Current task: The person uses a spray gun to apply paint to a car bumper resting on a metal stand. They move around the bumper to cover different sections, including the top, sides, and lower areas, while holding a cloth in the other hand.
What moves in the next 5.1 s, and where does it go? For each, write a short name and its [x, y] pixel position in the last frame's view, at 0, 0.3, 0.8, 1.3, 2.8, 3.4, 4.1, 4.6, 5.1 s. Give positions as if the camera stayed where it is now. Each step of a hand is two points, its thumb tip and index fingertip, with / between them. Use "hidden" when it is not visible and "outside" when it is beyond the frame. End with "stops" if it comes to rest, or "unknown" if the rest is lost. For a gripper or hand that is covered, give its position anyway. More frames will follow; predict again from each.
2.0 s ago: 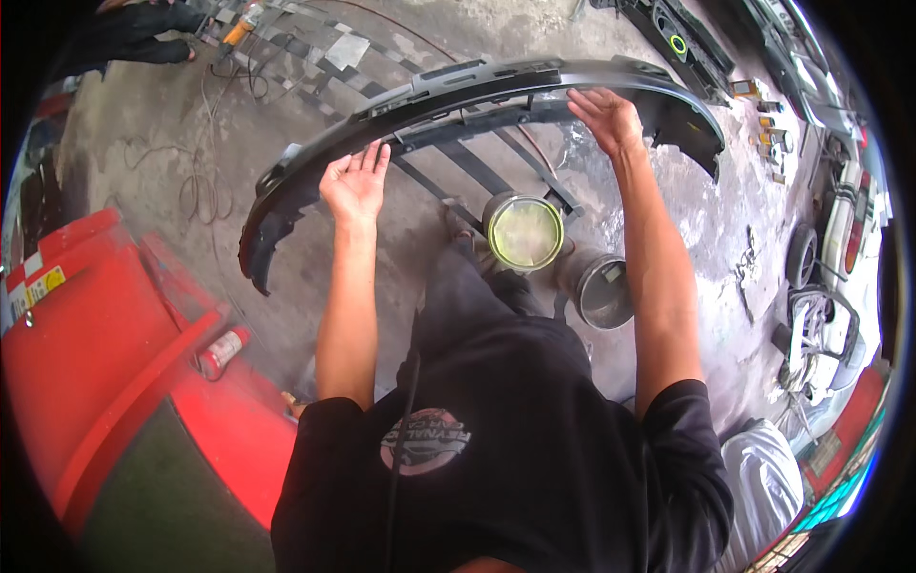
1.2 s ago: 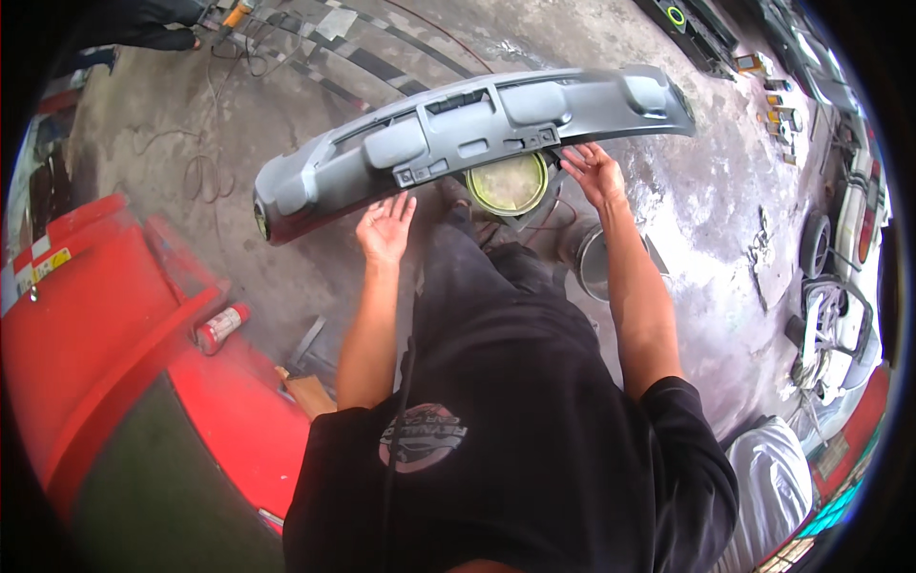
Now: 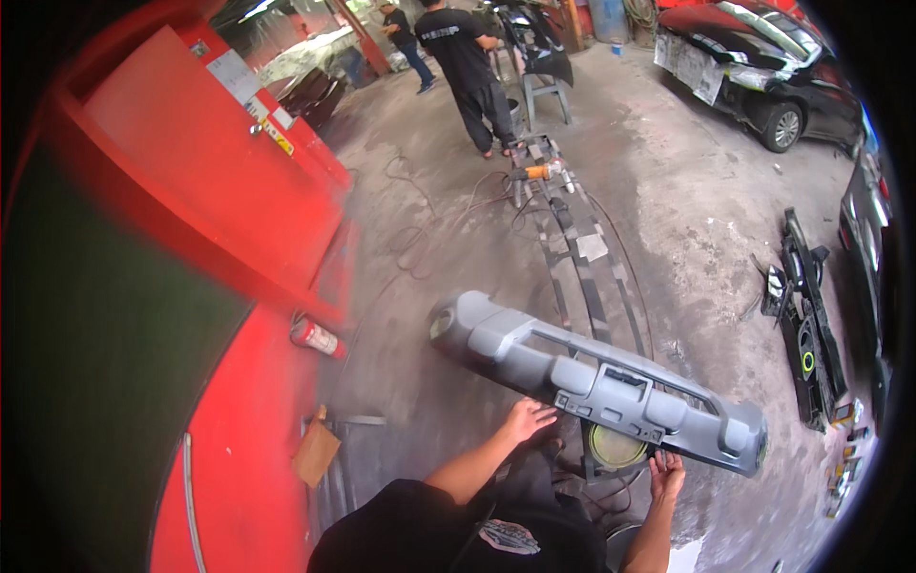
grey car bumper: [608, 394] [606, 397] [608, 396] [718, 444] stops
left hand: [536, 407]/[531, 407] [536, 411]/[534, 405] [542, 411]/[539, 399] [537, 414]/[533, 399] [495, 476]/[495, 476] [488, 525]/[496, 524] outside outside outside
right hand: [669, 464]/[671, 447] [670, 464]/[672, 448] [647, 504]/[649, 497] [636, 528]/[637, 519] [507, 562]/[517, 555] outside outside outside outside

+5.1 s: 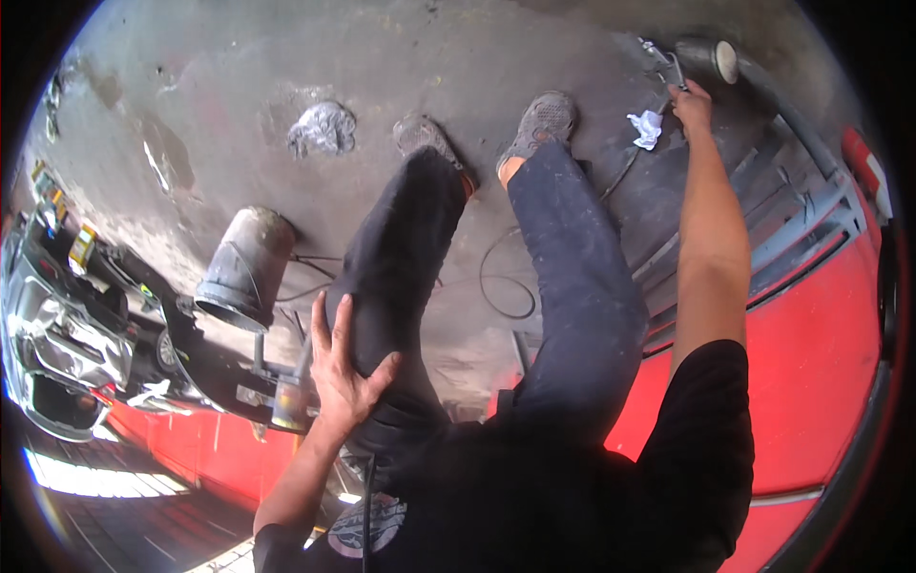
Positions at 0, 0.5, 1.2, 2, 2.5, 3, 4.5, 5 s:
metal spray gun with cup: [684, 62] [734, 312] outside [313, 474] [370, 502] [417, 514] [425, 509] [406, 507]
long air hose with rag tied on: [618, 179] [678, 289] [378, 459] [415, 472] hidden hidden [435, 462] [433, 436]
left hand: [394, 355]/[345, 293] [419, 371]/[388, 329] [441, 432]/[446, 407] [440, 478]/[435, 466] [399, 522]/[389, 512] [417, 515]/[416, 508] [429, 495]/[424, 493] [411, 494]/[403, 490]
right hand: [666, 87]/[677, 81] [725, 279]/[733, 241] outside [320, 531]/[321, 519] [364, 508]/[366, 507] [406, 508]/[409, 507] [435, 488]/[424, 482] [428, 451]/[424, 448]

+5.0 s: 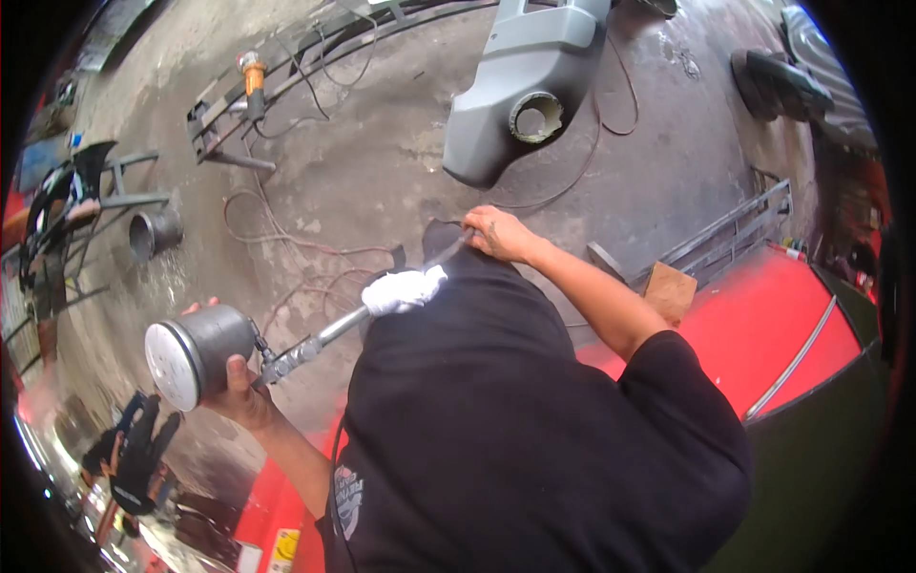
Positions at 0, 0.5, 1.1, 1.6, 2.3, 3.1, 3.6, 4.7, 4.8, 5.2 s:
metal spray gun with cup: [229, 355] [187, 249] [168, 216] [160, 136] [233, 68] [340, 169] [389, 188] [402, 139] [396, 157] [381, 188]
long air hose with rag tied on: [451, 251] [436, 283] [375, 294] [340, 208] [242, 158] [319, 245] [344, 263] [346, 211] [347, 216] [343, 222]
left hand: [244, 354]/[184, 325] [198, 259]/[177, 190] [178, 231]/[174, 166] [166, 151]/[171, 92] [214, 77]/[264, 23] [278, 121]/[319, 93] [247, 167]/[264, 155] [251, 175]/[267, 164] stops
right hand: [473, 241]/[468, 226] [447, 291]/[454, 289] [383, 288]/[387, 270] [350, 198]/[352, 176] [208, 108]/[241, 81] [303, 154]/[314, 157] [357, 167]/[353, 172] [373, 124]/[370, 129] [372, 138]/[368, 142] [372, 162]/[368, 163]

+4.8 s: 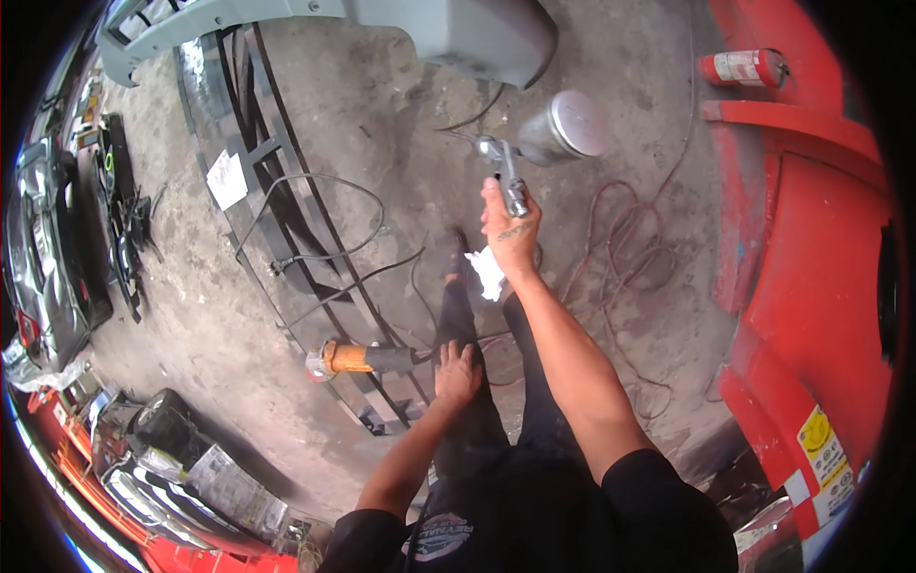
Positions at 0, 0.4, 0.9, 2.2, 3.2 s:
metal spray gun with cup: [527, 148] [569, 181] [514, 139] [607, 174] [660, 150]
long air hose with rag tied on: [615, 244] [614, 250] [594, 236] [629, 260] [659, 254]
left hand: [480, 366]/[471, 343] [476, 366]/[472, 350] [472, 360]/[471, 353] [468, 393]/[448, 348] [465, 389]/[448, 346]
right hand: [488, 182]/[490, 191] [523, 188]/[518, 197] [472, 181]/[473, 190] [554, 184]/[546, 192] [616, 153]/[606, 166]

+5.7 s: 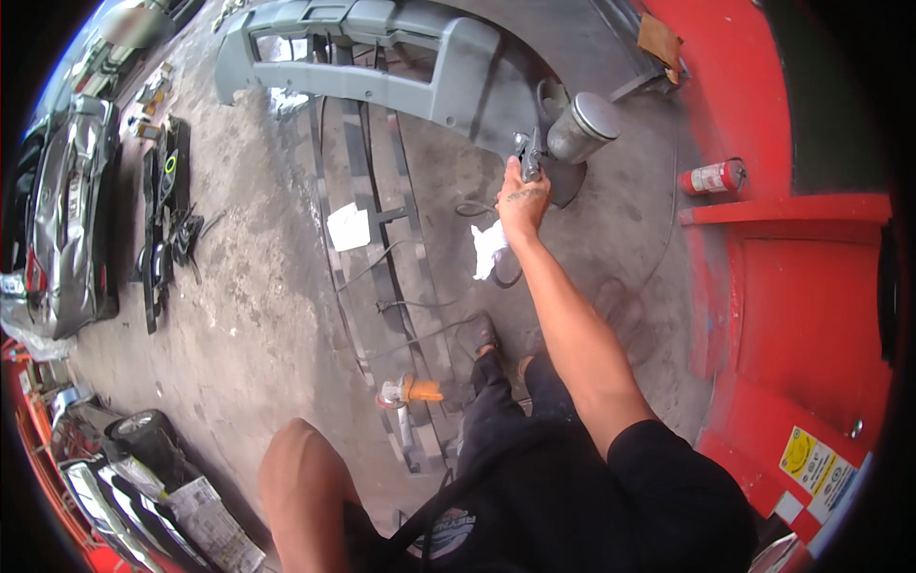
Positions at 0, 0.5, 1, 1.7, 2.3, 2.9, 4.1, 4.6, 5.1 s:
metal spray gun with cup: [551, 143] [485, 131] [446, 131] [541, 136] [623, 194] [609, 191] [545, 221] [541, 323] [520, 515]
long air hose with rag tied on: [615, 308] [617, 315] [610, 308] [618, 310] [642, 307] [665, 313] [633, 319] [620, 349] [609, 429]
right hand: [506, 153]/[509, 162] [451, 166]/[459, 174] [431, 170]/[439, 178] [502, 159]/[505, 169] [585, 194]/[579, 206] [584, 208]/[578, 216] [523, 250]/[523, 252] [540, 367]/[534, 354] [562, 499]/[543, 498]

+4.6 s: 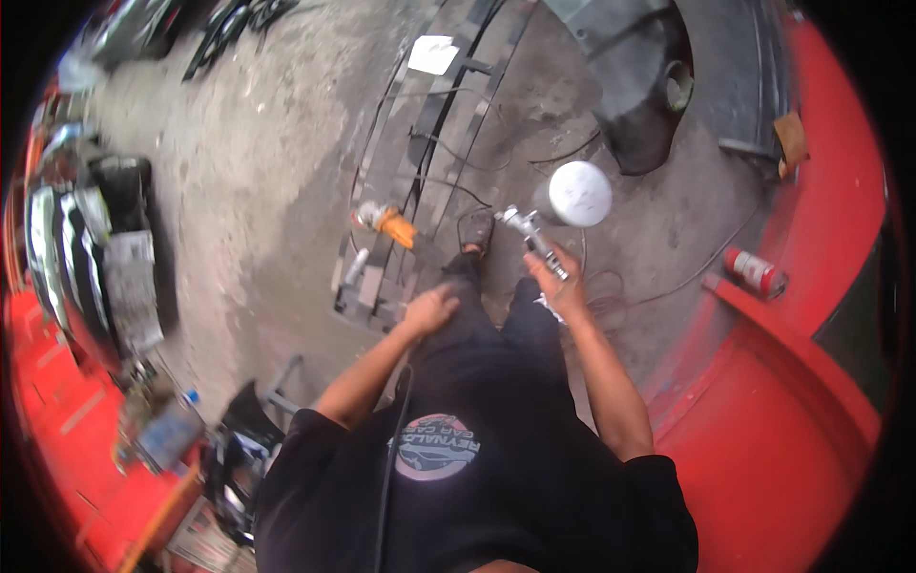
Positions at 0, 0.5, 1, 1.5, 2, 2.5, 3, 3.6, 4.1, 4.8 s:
metal spray gun with cup: [551, 218] [410, 402] [379, 488] [336, 519] [298, 517] [235, 491] [180, 436] [93, 331] [60, 198] [150, 10]
long air hose with rag tied on: [608, 294] [552, 365] [540, 396] [441, 411] [469, 405] [429, 410] [407, 394] [291, 325] [191, 169] [160, 48]
left hand: [452, 302]/[448, 289] [436, 419]/[367, 399] [386, 475]/[351, 479] [340, 515]/[310, 516] [299, 516]/[273, 507] [235, 492]/[209, 472] [184, 441]/[157, 409] [86, 338]/[76, 310] [58, 198]/[51, 185] [141, 13]/outside
right hand: [525, 258]/[526, 244] [460, 414]/[443, 400] [444, 465]/[416, 438] [452, 406]/[443, 396] [482, 415]/[495, 400] [449, 437]/[457, 429] [432, 408]/[439, 405] [311, 303]/[329, 303] [208, 154]/[215, 141] [144, 41]/[157, 24]

